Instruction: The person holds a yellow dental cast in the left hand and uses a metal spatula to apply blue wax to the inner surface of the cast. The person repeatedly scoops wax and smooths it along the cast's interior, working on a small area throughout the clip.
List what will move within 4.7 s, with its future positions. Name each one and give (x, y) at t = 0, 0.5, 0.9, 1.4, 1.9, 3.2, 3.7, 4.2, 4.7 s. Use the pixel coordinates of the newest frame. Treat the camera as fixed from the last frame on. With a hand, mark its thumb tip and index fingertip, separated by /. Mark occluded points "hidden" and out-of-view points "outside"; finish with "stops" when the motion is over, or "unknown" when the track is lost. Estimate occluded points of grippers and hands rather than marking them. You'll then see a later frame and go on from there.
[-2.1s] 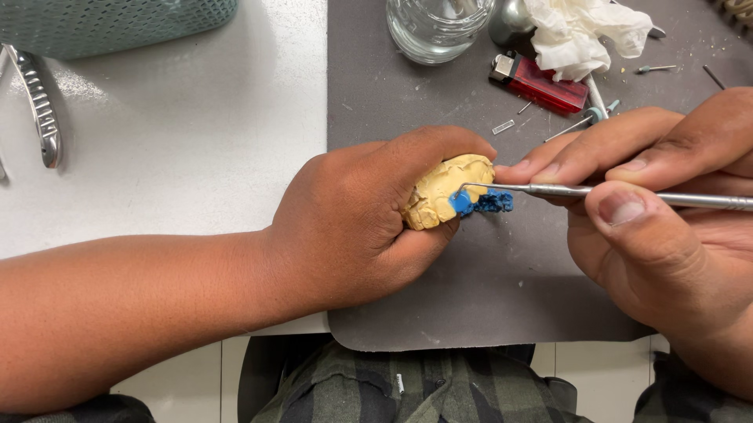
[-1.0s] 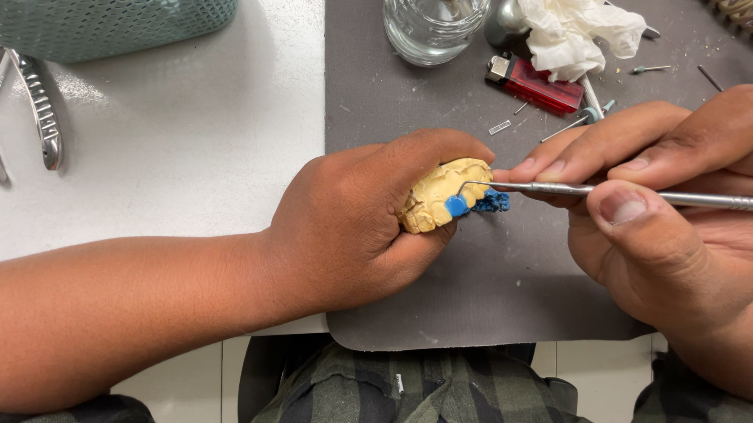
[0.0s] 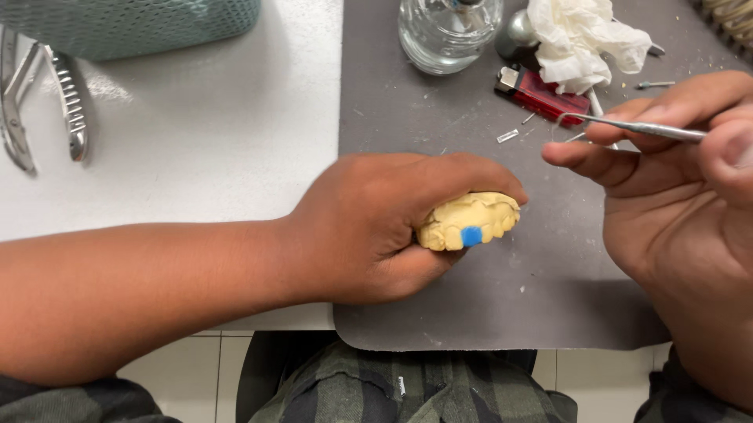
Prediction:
yellow dental cast: (468, 220) (474, 185) (468, 218) (454, 181) (437, 163) (437, 173) (436, 172) (432, 177) (432, 178)
metal wax spatula: (712, 139) (686, 64) (647, 58) (631, 94) (594, 122) (595, 126) (591, 123) (582, 139) (586, 191)
piece of blue wax: (438, 122) (438, 122) (438, 122) (438, 122) (438, 122) (485, 142) (484, 136) (478, 143) (482, 134)
left hand: (463, 228)/(509, 186) (483, 219)/(521, 175) (478, 216)/(523, 159) (443, 192)/(480, 139) (434, 180)/(446, 154) (431, 188)/(454, 147) (434, 186)/(451, 146) (428, 189)/(445, 149) (429, 192)/(446, 149)
right hand: (718, 135)/(661, 158) (690, 50)/(611, 67) (630, 59)/(585, 66) (585, 88)/(572, 93) (514, 135)/(540, 132) (514, 147)/(535, 144) (513, 133)/(531, 138) (507, 149)/(526, 158) (502, 180)/(516, 167)

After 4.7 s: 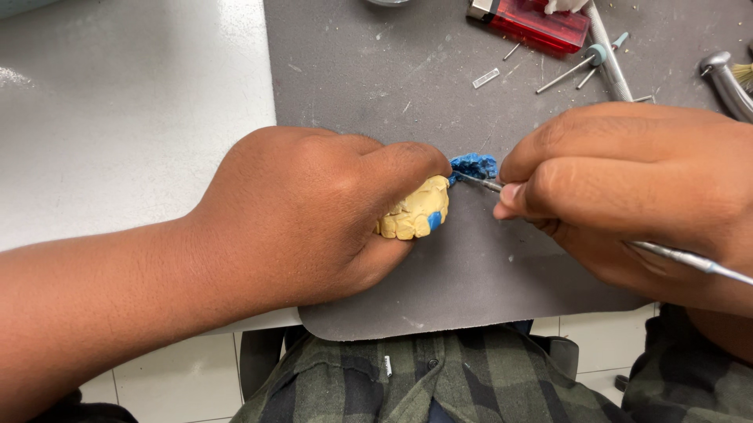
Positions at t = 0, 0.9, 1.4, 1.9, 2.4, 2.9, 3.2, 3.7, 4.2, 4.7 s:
yellow dental cast: (415, 209) (414, 206) (416, 208) (417, 207) (417, 203) (416, 203) (417, 203) (414, 199) (398, 163) (393, 188)
metal wax spatula: (612, 236) (615, 184) (615, 129) (630, 93) (625, 144) (624, 150) (626, 149) (631, 144) outside hidden
piece of blue wax: (472, 167) (471, 161) (473, 161) (477, 158) (475, 155) (476, 152) (476, 150) (477, 152) (463, 170) (463, 170)
left hand: (413, 226)/(429, 172) (412, 220)/(429, 169) (416, 220)/(433, 168) (413, 221)/(430, 170) (415, 216)/(432, 166) (415, 214)/(430, 165) (415, 215)/(430, 165) (420, 216)/(433, 167) (405, 189)/(451, 132) (387, 216)/(433, 172)
right hand: (501, 213)/(519, 204) (504, 186)/(537, 177) (511, 154)/(542, 161) (512, 136)/(548, 141) (524, 172)/(552, 173) (518, 174)/(554, 174) (507, 171)/(557, 167) (521, 180)/(555, 159) outside/(671, 2) outside

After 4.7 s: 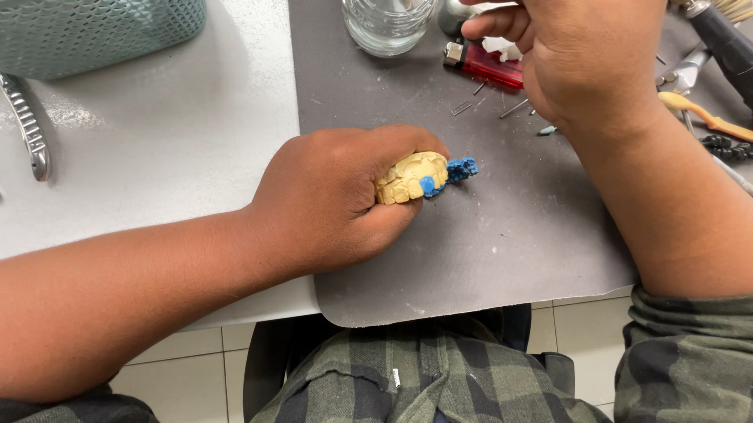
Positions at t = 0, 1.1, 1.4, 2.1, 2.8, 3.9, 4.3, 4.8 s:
yellow dental cast: (412, 176) (415, 171) (410, 161) (417, 146) (420, 153) stops
metal wax spatula: hidden (488, 10) (509, 40) (582, 143) (578, 165) stops
left hand: (407, 197)/(439, 164) (415, 194)/(440, 156) (415, 189)/(435, 155) (414, 172)/(449, 116) (414, 174)/(449, 127) (410, 179)/(445, 136) stops
right hand: outside outside outside (560, 158)/(551, 151) (542, 171)/(539, 144) (548, 179)/(542, 151) (539, 177)/(532, 147) (540, 181)/(524, 151)

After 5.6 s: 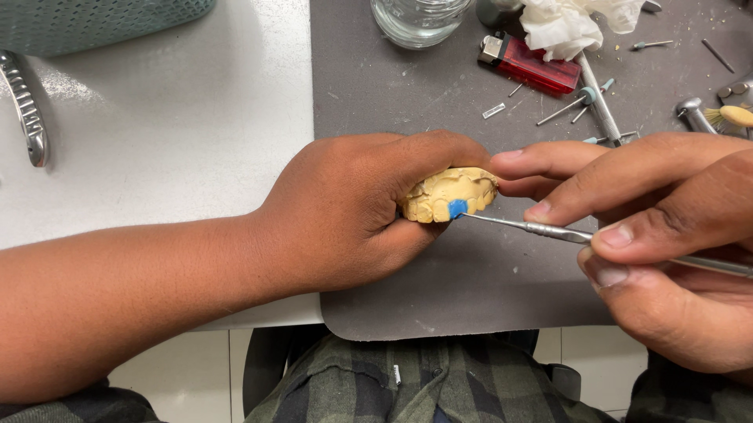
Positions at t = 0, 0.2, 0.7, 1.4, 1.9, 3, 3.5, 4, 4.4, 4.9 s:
yellow dental cast: (448, 194) (448, 194) (451, 193) (442, 171) (442, 181) (421, 193) (421, 191) (418, 165) (426, 148) (430, 155)
metal wax spatula: (653, 251) (655, 250) (672, 242) (616, 184) (609, 160) hidden hidden (697, 114) (640, 200) (630, 202)
piece of blue wax: (497, 192) (497, 192) (497, 192) (497, 192) (493, 175) (465, 191) stops
left hand: (435, 214)/(480, 162) (434, 214)/(479, 162) (444, 214)/(483, 164) (445, 196)/(483, 145) (431, 203)/(478, 157) (414, 220)/(436, 183) (411, 222)/(432, 183) (413, 191)/(447, 140) (416, 178)/(457, 110) (416, 182)/(465, 115)
right hand: (604, 253)/(611, 220) (604, 251)/(615, 226) (609, 229)/(619, 211) (554, 201)/(563, 193) (530, 179)/(537, 173) outside/(529, 13) outside/(516, 13) (637, 103)/(598, 98) (597, 198)/(607, 186) (579, 196)/(593, 185)

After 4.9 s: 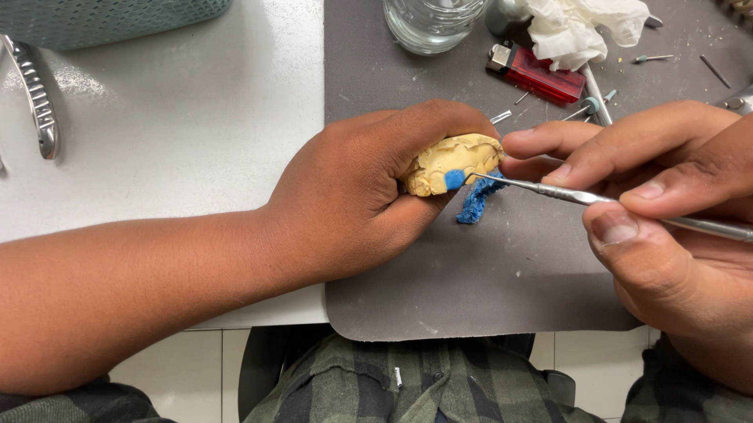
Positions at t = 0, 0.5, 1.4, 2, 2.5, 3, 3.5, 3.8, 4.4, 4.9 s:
yellow dental cast: (451, 163) (451, 165) (451, 169) (448, 158) (447, 151) (450, 154) (443, 158) (433, 164) (431, 172) (430, 163)
metal wax spatula: (659, 215) (653, 216) (642, 220) (703, 163) (637, 148) (629, 145) (715, 75) (714, 70) (711, 58) (708, 44)
piece of blue wax: (476, 197) (476, 197) (476, 197) (476, 197) (476, 197) (478, 194) (484, 183) stops
left hand: (435, 190)/(488, 125) (440, 194)/(482, 135) (449, 196)/(485, 135) (442, 187)/(480, 133) (451, 171)/(487, 129) (453, 172)/(489, 131) (438, 181)/(481, 137) (432, 191)/(469, 145) (423, 201)/(461, 157) (423, 189)/(461, 133)
right hand: (606, 208)/(621, 198) (600, 206)/(615, 200) (594, 202)/(624, 182) (634, 172)/(641, 155) (546, 174)/(563, 170) (541, 175)/(559, 171) (649, 86)/(631, 88) (628, 14)/(597, 32) outside/(551, 3) (648, 60)/(630, 58)

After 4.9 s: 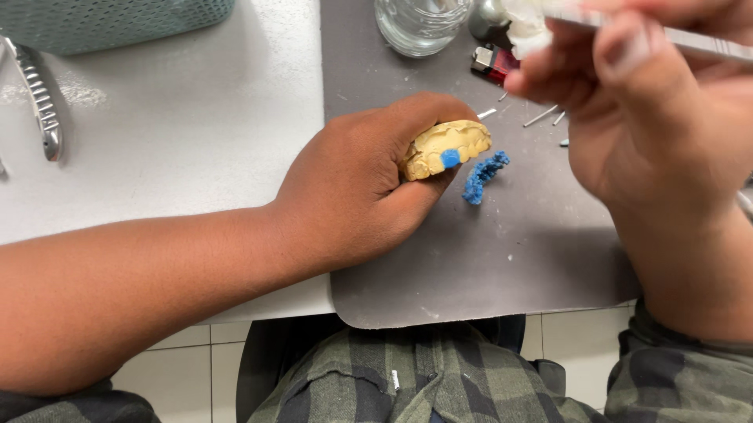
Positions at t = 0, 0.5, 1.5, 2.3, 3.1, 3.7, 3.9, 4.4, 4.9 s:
metal wax spatula: (676, 39) (647, 154) (636, 161) (643, 148) (647, 146) (637, 121) (632, 114) (633, 110) (666, 100)
piece of blue wax: (482, 175) (482, 175) (482, 175) (482, 175) (482, 175) (482, 175) (482, 175) (487, 166) (503, 166)
left hand: (439, 172)/(474, 120) (453, 166)/(476, 115) (454, 166)/(479, 119) (457, 169)/(482, 120) (459, 165)/(483, 123) (458, 163)/(491, 122) (454, 163)/(489, 123) (449, 164)/(484, 126) (444, 168)/(483, 127)
right hand: (630, 53)/(615, 52) (608, 148)/(619, 133) (602, 160)/(601, 144) (615, 149)/(616, 142) (614, 148)/(612, 143) (570, 132)/(581, 129) (558, 128)/(569, 130) (557, 128)/(567, 129) (602, 106)/(612, 104)

